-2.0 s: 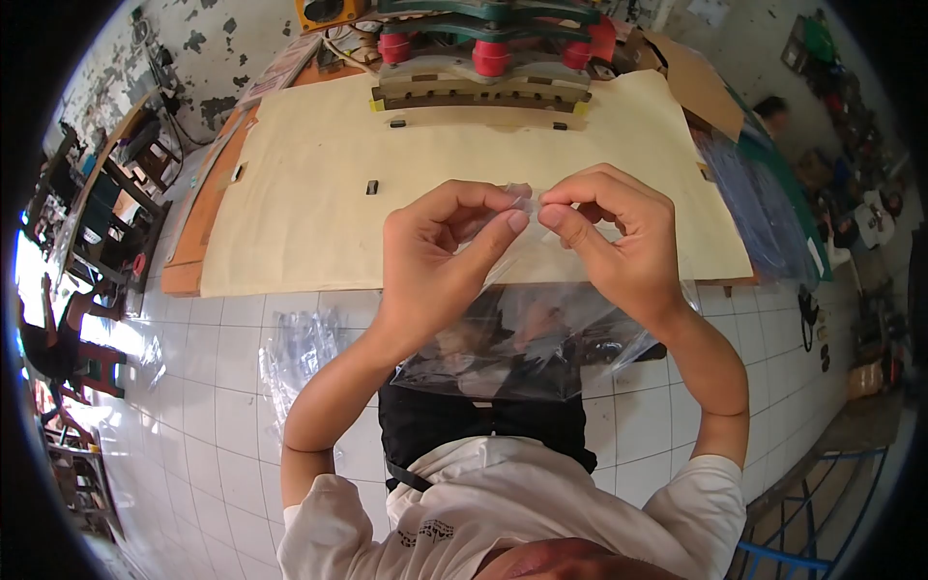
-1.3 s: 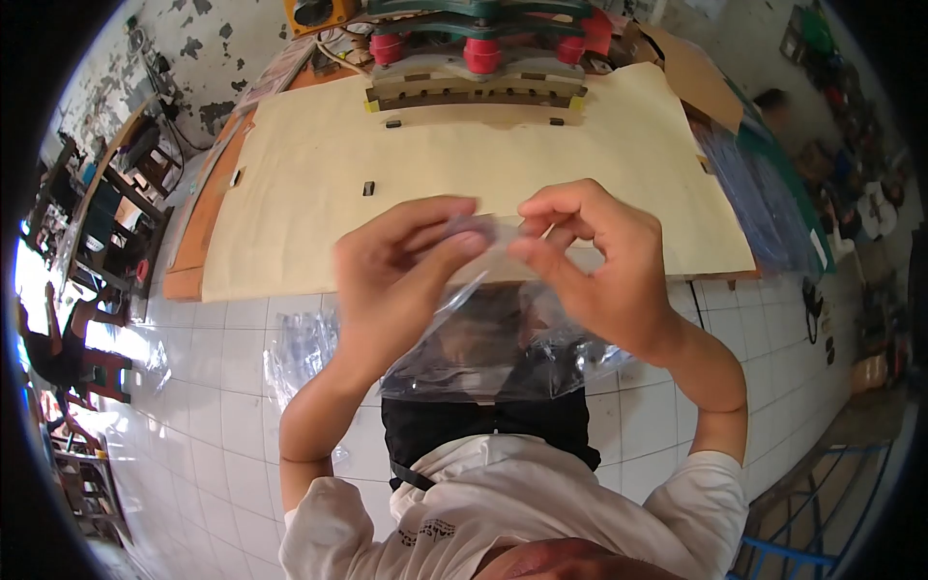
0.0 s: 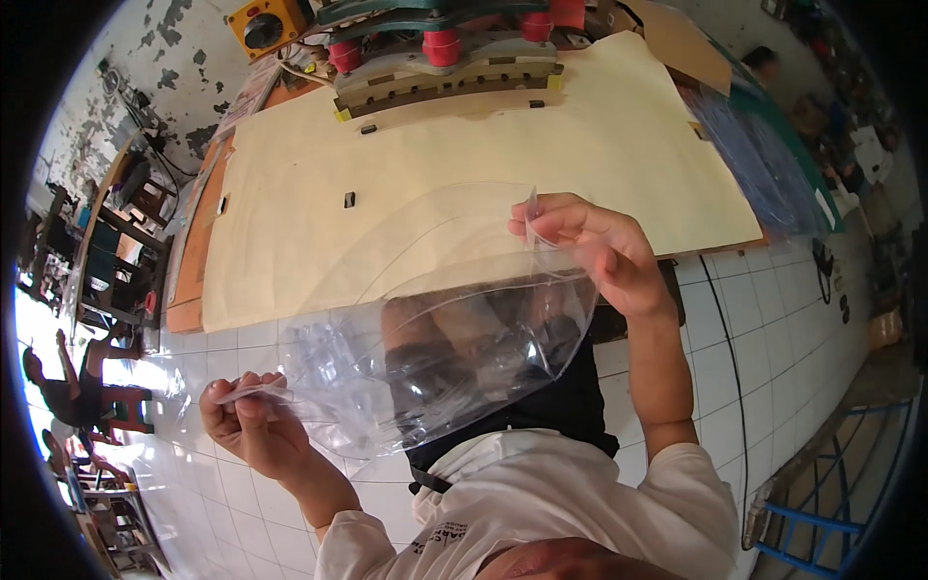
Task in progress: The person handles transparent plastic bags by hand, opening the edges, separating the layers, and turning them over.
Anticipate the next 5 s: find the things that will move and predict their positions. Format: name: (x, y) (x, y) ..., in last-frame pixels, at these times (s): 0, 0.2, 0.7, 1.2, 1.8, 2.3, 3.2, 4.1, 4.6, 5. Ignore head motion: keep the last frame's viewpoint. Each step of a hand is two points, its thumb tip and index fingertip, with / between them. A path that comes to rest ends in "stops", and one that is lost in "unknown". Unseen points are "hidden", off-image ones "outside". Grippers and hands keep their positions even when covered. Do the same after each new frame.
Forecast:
transparent plastic bag: (428, 331) (431, 329) (435, 343) (434, 337) (444, 330) (459, 323) (470, 331) (464, 331) (467, 309) (505, 192)
left hand: (241, 411)/(216, 384) (238, 402)/(215, 376) (243, 394)/(219, 367) (245, 387)/(223, 359) (250, 373)/(229, 344) (255, 310)/(248, 282) (260, 316)/(250, 290) (253, 333)/(242, 305) (276, 245)/(275, 216) (271, 48)/(288, 21)
right hand: (616, 259)/(535, 227) (608, 262)/(535, 241) (608, 318)/(529, 201) (571, 275)/(552, 230) (571, 245)/(568, 219) (594, 241)/(603, 222) (621, 262)/(613, 234) (592, 254)/(585, 234) (599, 201)/(595, 198) (700, 38)/(690, 37)

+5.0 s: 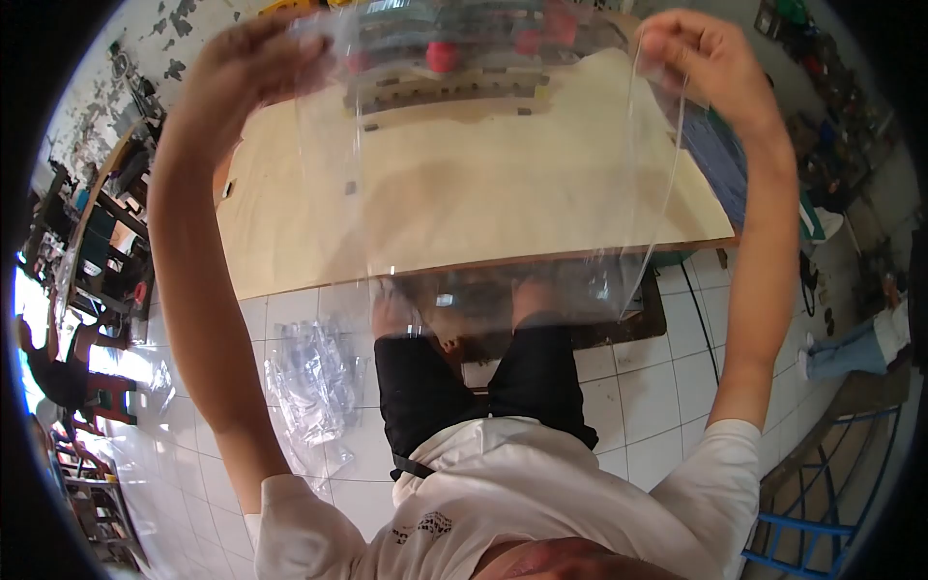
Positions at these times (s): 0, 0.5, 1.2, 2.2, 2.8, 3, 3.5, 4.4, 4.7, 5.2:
transparent plastic bag: (486, 167) (522, 217) (543, 218) (514, 232) (517, 230) (516, 233) (517, 235) (520, 229) (520, 227) (507, 222)
left hand: (312, 40)/(323, 21) (451, 369)/(455, 364) (597, 371)/(608, 358) (439, 114)/(437, 132) (440, 123)/(442, 150) (435, 128)/(438, 151) (429, 124)/(433, 146) (420, 121)/(419, 146) (420, 122)/(421, 145) (405, 105)/(398, 109)
right hand: (649, 45)/(643, 45) (691, 257)/(688, 257) (675, 224)/(664, 207) (615, 172)/(608, 162) (617, 167)/(613, 157) (617, 165)/(612, 157) (620, 169)/(607, 156) (600, 134)/(597, 134) (601, 136)/(598, 136) (589, 134)/(595, 122)

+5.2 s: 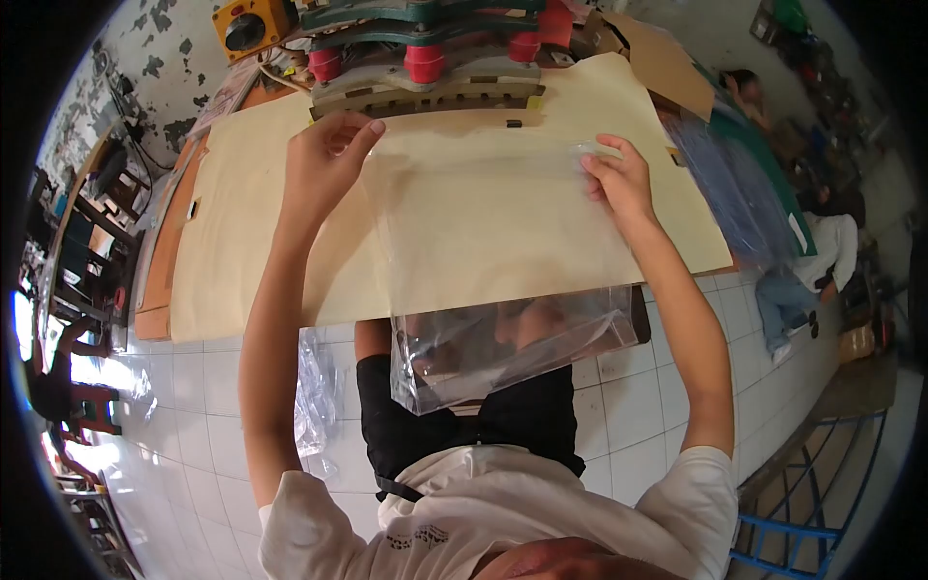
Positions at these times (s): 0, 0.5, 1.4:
transparent plastic bag: (496, 261) (471, 312) (416, 246)
left hand: (379, 125)/(370, 129) (471, 197)/(458, 185) (184, 269)/(201, 260)
right hand: (590, 156)/(596, 142) (496, 187)/(507, 147) (579, 310)/(588, 306)

